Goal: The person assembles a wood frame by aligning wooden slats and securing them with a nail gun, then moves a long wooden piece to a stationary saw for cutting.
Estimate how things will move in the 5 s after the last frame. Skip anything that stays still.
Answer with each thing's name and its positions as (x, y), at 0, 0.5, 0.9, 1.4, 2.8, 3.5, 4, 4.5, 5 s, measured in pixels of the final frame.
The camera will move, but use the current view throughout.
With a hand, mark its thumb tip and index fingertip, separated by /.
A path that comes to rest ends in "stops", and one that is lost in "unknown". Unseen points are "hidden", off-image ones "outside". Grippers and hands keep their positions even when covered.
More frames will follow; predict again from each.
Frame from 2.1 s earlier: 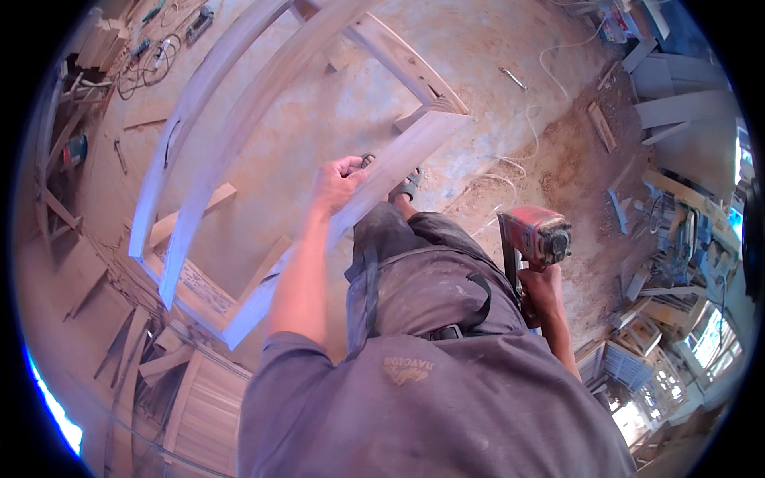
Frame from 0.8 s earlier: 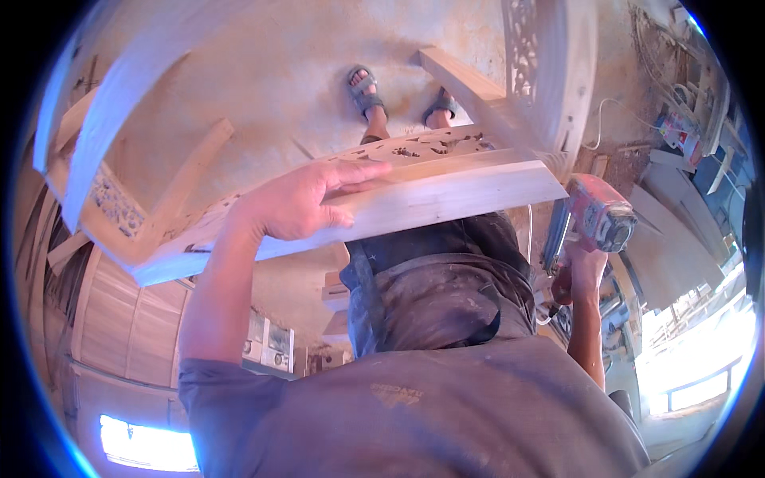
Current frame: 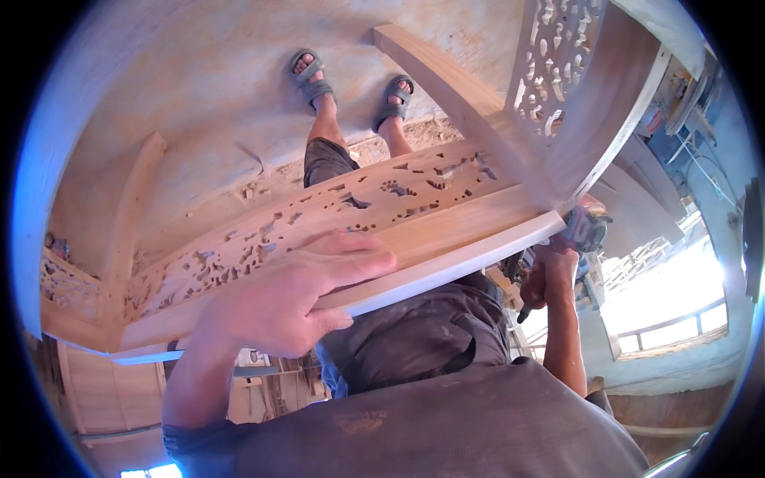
red nail gun: (581, 231) (568, 223) (569, 187) hidden outside outside hidden hidden hidden
long curved wooden slat with mitered end: (74, 78) (74, 78) (74, 78) (74, 78) (256, 114) (302, 162) (282, 33) (227, 36) outside
left hand: (339, 322)/(385, 265) (403, 279)/(396, 247) (430, 213)/(409, 223) (405, 176)/(389, 181) outside outside outside outside unknown
right hand: (539, 248)/(540, 237) (549, 249)/(549, 252) (560, 210)/(556, 194) (581, 172)/(582, 166) (598, 4)/outside outside unknown

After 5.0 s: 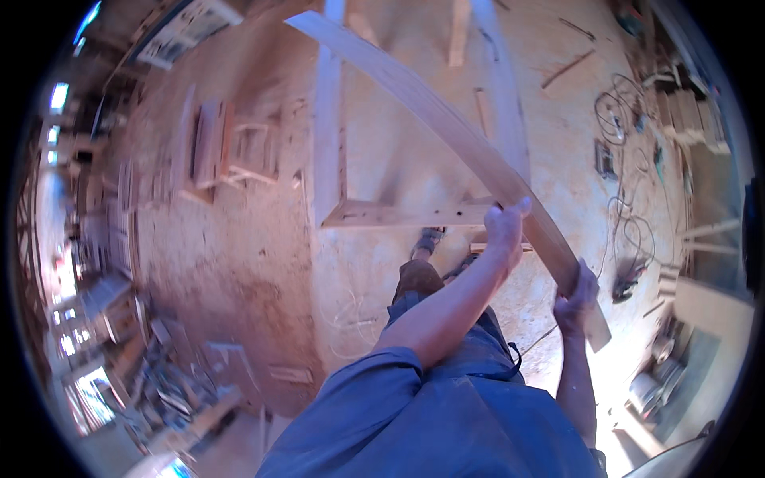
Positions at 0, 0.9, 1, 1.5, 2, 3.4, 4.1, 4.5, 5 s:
long curved wooden slat with mitered end: (466, 141) (493, 216) (488, 213) (481, 209) (467, 211) (517, 207) (521, 207) (529, 211) (530, 206)
left hand: (518, 193)/(511, 191) (438, 245)/(437, 222) (419, 227)/(421, 200) (415, 227)/(414, 195) (410, 225)/(418, 203) (398, 234)/(402, 203) (395, 236)/(399, 202) (426, 234)/(424, 193) (511, 223)/(522, 195)
right hand: (569, 286)/(584, 260) (611, 248)/(609, 219) (608, 239)/(604, 210) (605, 226)/(599, 197) (542, 235)/(532, 198) (546, 227)/(546, 230) (544, 225)/(545, 227) (539, 224)/(541, 228) (534, 213)/(533, 216)

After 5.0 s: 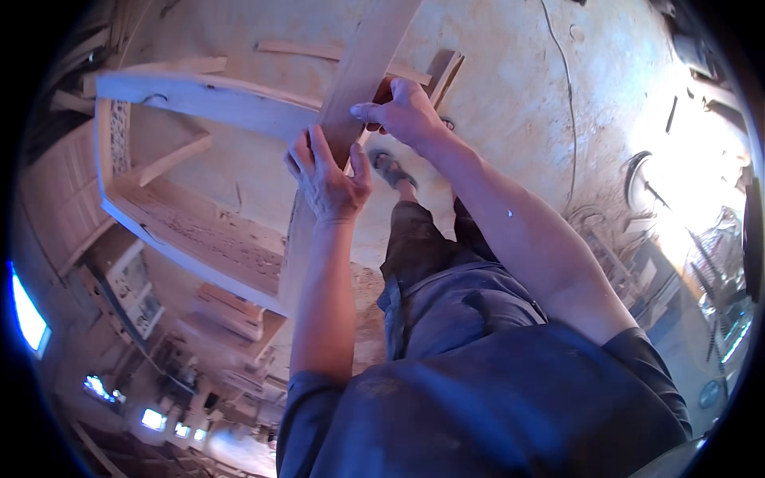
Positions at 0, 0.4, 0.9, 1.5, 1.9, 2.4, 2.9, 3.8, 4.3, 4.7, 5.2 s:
long curved wooden slat with mitered end: (350, 102) (346, 102) (344, 101) (348, 101) (323, 143) (339, 171) (339, 149) (341, 127) (337, 107) (337, 106) (345, 98)
left hand: (355, 148)/(317, 127) (354, 142)/(317, 122) (359, 133)/(313, 120) (360, 130)/(320, 122) (361, 132)/(340, 127) (327, 252)/(289, 247) (327, 247)/(297, 238) (319, 260)/(280, 250) (352, 134)/(316, 123) (353, 131)/(315, 121) (361, 133)/(336, 122)
right hand: (355, 109)/(366, 103) (466, 157)/(463, 157) (373, 65)/(376, 64) (373, 75)/(385, 70) (357, 97)/(369, 89) (412, 30)/(405, 25) (408, 9)/(400, 6) (368, 74)/(369, 68) (355, 81)/(357, 73) (356, 84)/(359, 77) (363, 80)/(367, 72)

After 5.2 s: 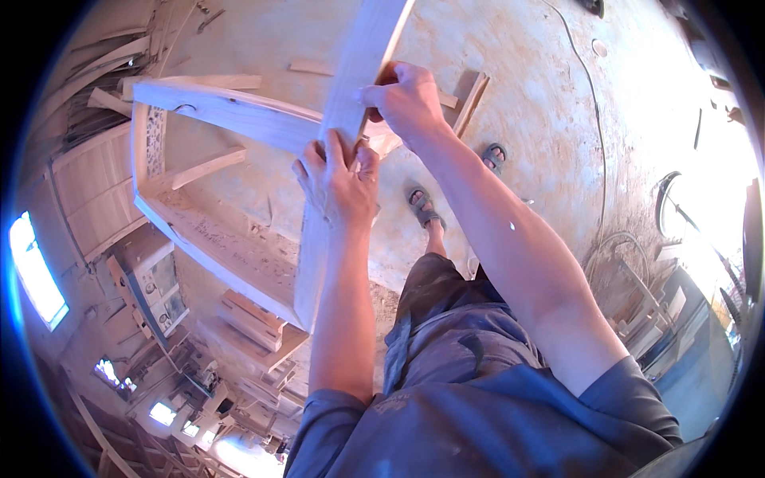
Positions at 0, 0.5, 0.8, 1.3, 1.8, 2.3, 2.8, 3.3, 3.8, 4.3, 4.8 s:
long curved wooden slat with mitered end: (345, 114) (563, 80) (673, 82) hidden hidden hidden hidden hidden hidden hidden hidden
left hand: (361, 147)/(337, 136) (526, 166)/(498, 132) (655, 132)/(638, 121) unknown
right hand: (361, 95)/(367, 89) (613, 11)/outside unknown

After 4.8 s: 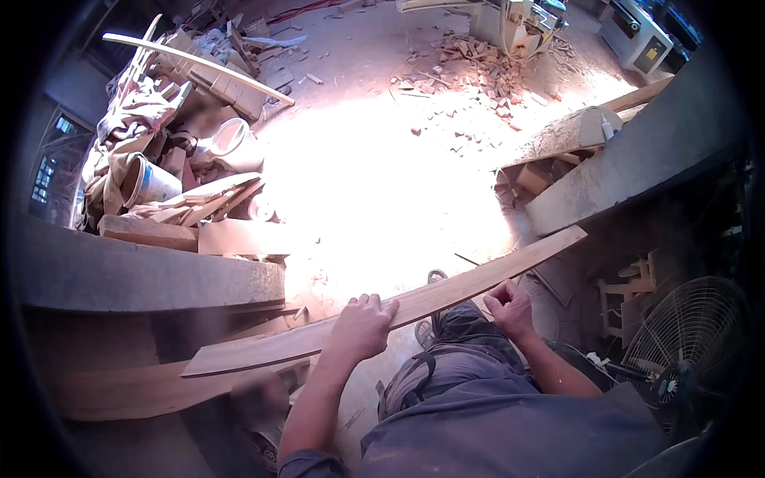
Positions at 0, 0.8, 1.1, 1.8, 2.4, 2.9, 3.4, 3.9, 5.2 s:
long curved wooden slat with mitered end: (412, 306) (382, 81) (420, 60) (426, 24) (438, 16) (455, 10) (453, 3) outside outside
left hand: (380, 326)/(391, 305) (263, 121)/(257, 116) (292, 53)/(294, 49) (291, 40)/(291, 42) outside outside unknown
right hand: (483, 306)/(489, 294) (399, 116)/(408, 107) (400, 86)/(412, 84) (405, 32)/(415, 35) (420, 16)/(431, 18) (452, 12)/(460, 11) (454, 7)/(461, 4) (446, 5)/(454, 1) (445, 1)/outside

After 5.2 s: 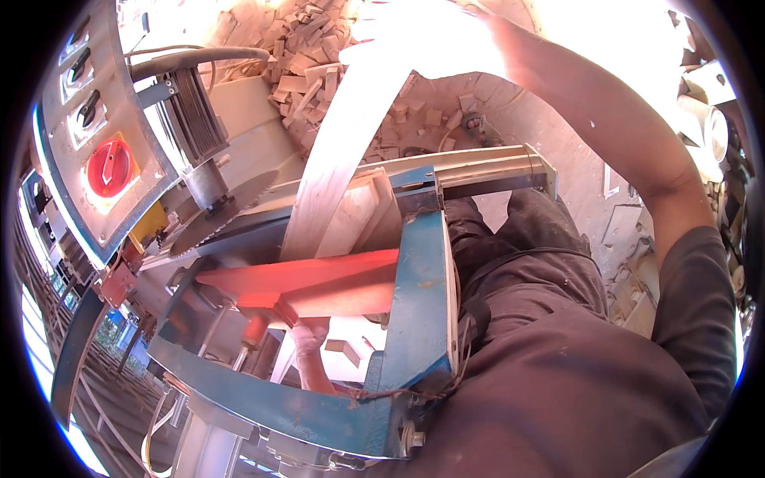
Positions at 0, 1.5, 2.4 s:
long curved wooden slat with mitered end: (356, 119) (331, 134) (349, 129)
right hand: (395, 59)/(349, 50) (407, 71)/(339, 52) (395, 46)/(347, 52)

